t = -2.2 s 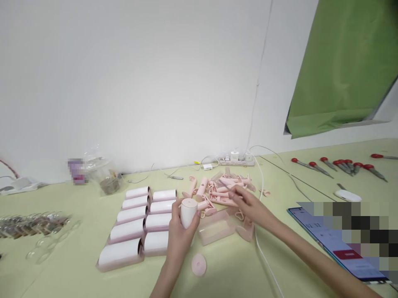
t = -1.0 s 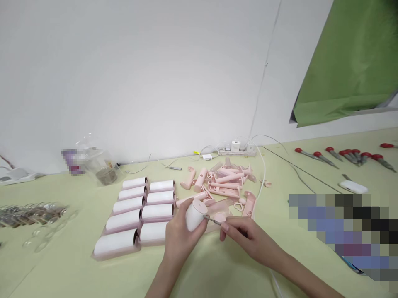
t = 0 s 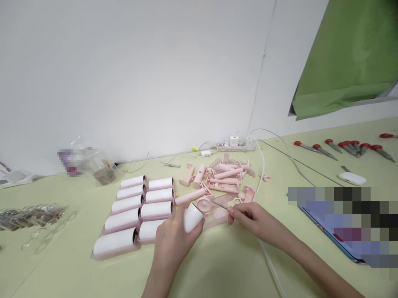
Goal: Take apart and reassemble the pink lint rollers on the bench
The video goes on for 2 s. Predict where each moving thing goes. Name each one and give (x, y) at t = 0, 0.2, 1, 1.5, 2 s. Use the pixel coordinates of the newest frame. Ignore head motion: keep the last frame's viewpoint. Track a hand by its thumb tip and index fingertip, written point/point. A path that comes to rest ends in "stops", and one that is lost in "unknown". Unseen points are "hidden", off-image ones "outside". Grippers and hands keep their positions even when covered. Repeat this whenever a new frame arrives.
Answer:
white lint roll: (192, 218) (187, 219) (197, 217) (222, 208) (221, 220)
thin metal pry tool: (222, 206) (235, 190) (214, 203) (243, 170) (239, 176)
round pink end cap: (204, 204) (214, 212) hidden hidden hidden
left hand: (196, 220)/(189, 207) (195, 222)/(185, 205) (201, 203)/(195, 196) (227, 217)/(225, 198) (221, 209)/(222, 203)
right hand: (228, 208)/(233, 226) (241, 193)/(240, 210) (211, 202)/(217, 214) (244, 177)/(244, 192) (243, 186)/(243, 203)

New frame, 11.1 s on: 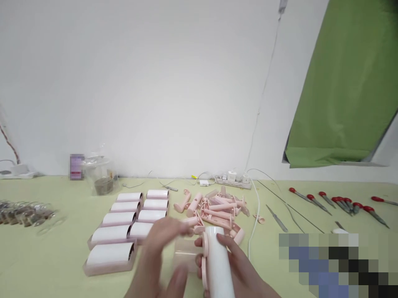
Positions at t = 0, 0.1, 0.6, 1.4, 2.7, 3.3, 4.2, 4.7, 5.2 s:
white lint roll: (218, 265) (217, 250) (214, 266) (190, 229) (150, 218) (176, 237) (182, 251) (191, 256) (189, 256)
pink roller frame: hidden hidden hidden hidden hidden (210, 230) (195, 248) (204, 255) (204, 260)
left hand: (187, 250)/(187, 221) (196, 239)/(199, 218) (196, 232)/(201, 221) (178, 229)/(178, 212) (150, 203)/(157, 205) (179, 216)/(172, 210) (199, 243)/(185, 216) (201, 278)/(199, 252) (196, 280)/(198, 254)
right hand: (213, 230)/(199, 242) (211, 223)/(197, 235) (203, 239)/(193, 260) (217, 220)/(202, 227) (174, 211)/(172, 197) (206, 208)/(200, 207) (203, 233)/(196, 218) (206, 265)/(203, 256) (212, 264)/(207, 260)

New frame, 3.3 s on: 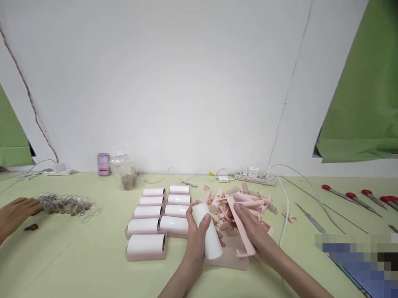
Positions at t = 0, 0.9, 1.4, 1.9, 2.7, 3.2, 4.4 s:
white lint roll: (207, 232) (219, 245) (226, 250) (224, 251) (227, 242) (229, 257) (235, 281)
translucent pink roller cover: (229, 253) (229, 253) (229, 253) (229, 253) (229, 253) (235, 277) (235, 288)
pink roller frame: (241, 226) (237, 244) (244, 252) (243, 255) (239, 231) (236, 245) (235, 267)
left hand: (209, 211)/(199, 205) (235, 239)/(215, 212) (239, 273)/(233, 247) (234, 274)/(232, 249) (237, 265)/(227, 224) (225, 281)/(206, 232) (225, 288)/(216, 255)
right hand: (235, 204)/(226, 203) (238, 229)/(228, 214) (242, 260)/(236, 251) (247, 260)/(241, 256) (240, 241)/(230, 222) (226, 243)/(215, 230) (239, 225)/(235, 221)

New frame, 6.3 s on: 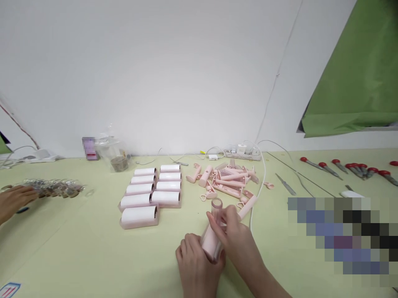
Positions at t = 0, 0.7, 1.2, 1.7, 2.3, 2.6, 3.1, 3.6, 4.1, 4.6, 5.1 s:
white lint roll: (218, 251) (208, 244) (208, 244) (208, 244) (208, 244) (208, 244) (208, 244) (208, 248) (209, 220) (208, 163) (210, 163)
translucent pink roller cover: (214, 243) (208, 249) (208, 249) (208, 249) (208, 249) (208, 249) (208, 249) (208, 253) (209, 226) (207, 165) (210, 165)
pink roller frame: (210, 242) (209, 234) (209, 234) (209, 234) (209, 234) (209, 234) (209, 234) (207, 236) (209, 210) (207, 159) (210, 158)
translucent pink roller handle: (216, 215) (204, 215) (206, 210) (207, 210) (207, 210) (207, 215) (208, 215) (206, 217) (212, 188) (210, 148) (210, 147)
pink handle cap with loop: (209, 196) (206, 185) (204, 179) (206, 197) (209, 193) (208, 194) (207, 194) (207, 196) (216, 171) (211, 140) (211, 137)
left hand: (216, 252)/(205, 244) (202, 256)/(186, 206) (225, 205)/(210, 212) (221, 208)/(213, 215) (224, 223)/(212, 214) (200, 191)/(207, 220) (199, 190)/(207, 220) (205, 256)/(202, 230) (196, 232)/(186, 201) (191, 228)/(197, 218) (136, 213)/(123, 214)
right hand: (210, 215)/(222, 222) (207, 197)/(204, 193) (206, 173)/(198, 176) (207, 194)/(208, 197) (197, 197)/(190, 194) (197, 198)/(179, 193) (197, 201)/(185, 204) (226, 213)/(219, 190) (207, 194)/(209, 196) (205, 148)/(206, 146) (213, 194)/(206, 183)

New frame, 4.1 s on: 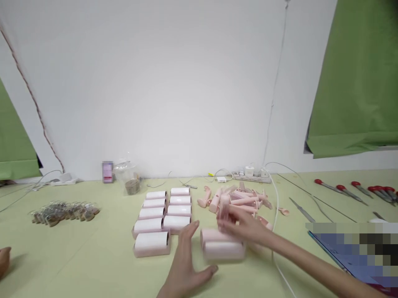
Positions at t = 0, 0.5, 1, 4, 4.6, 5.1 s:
white lint roll: (223, 248) (217, 186) stops
translucent pink roller cover: (223, 255) (217, 188) stops
pink roller frame: (221, 236) (216, 182) stops
translucent pink roller handle: (223, 212) (219, 171) stops
pink handle cap with loop: (225, 195) (219, 163) stops
white lint roll: (151, 242) (151, 242) (151, 242) hidden (239, 258) (243, 252)
translucent pink roller cover: (151, 252) (151, 252) (151, 252) (228, 235) (189, 259) (195, 248)
left hand: (209, 262)/(198, 225) (205, 256)/(211, 245) (150, 238)/(137, 239) (221, 201)/(223, 219) (180, 257)/(169, 241) (259, 272)/(260, 246)
right hand: (218, 219)/(220, 221) (213, 171)/(214, 169) (224, 219)/(217, 207) unknown

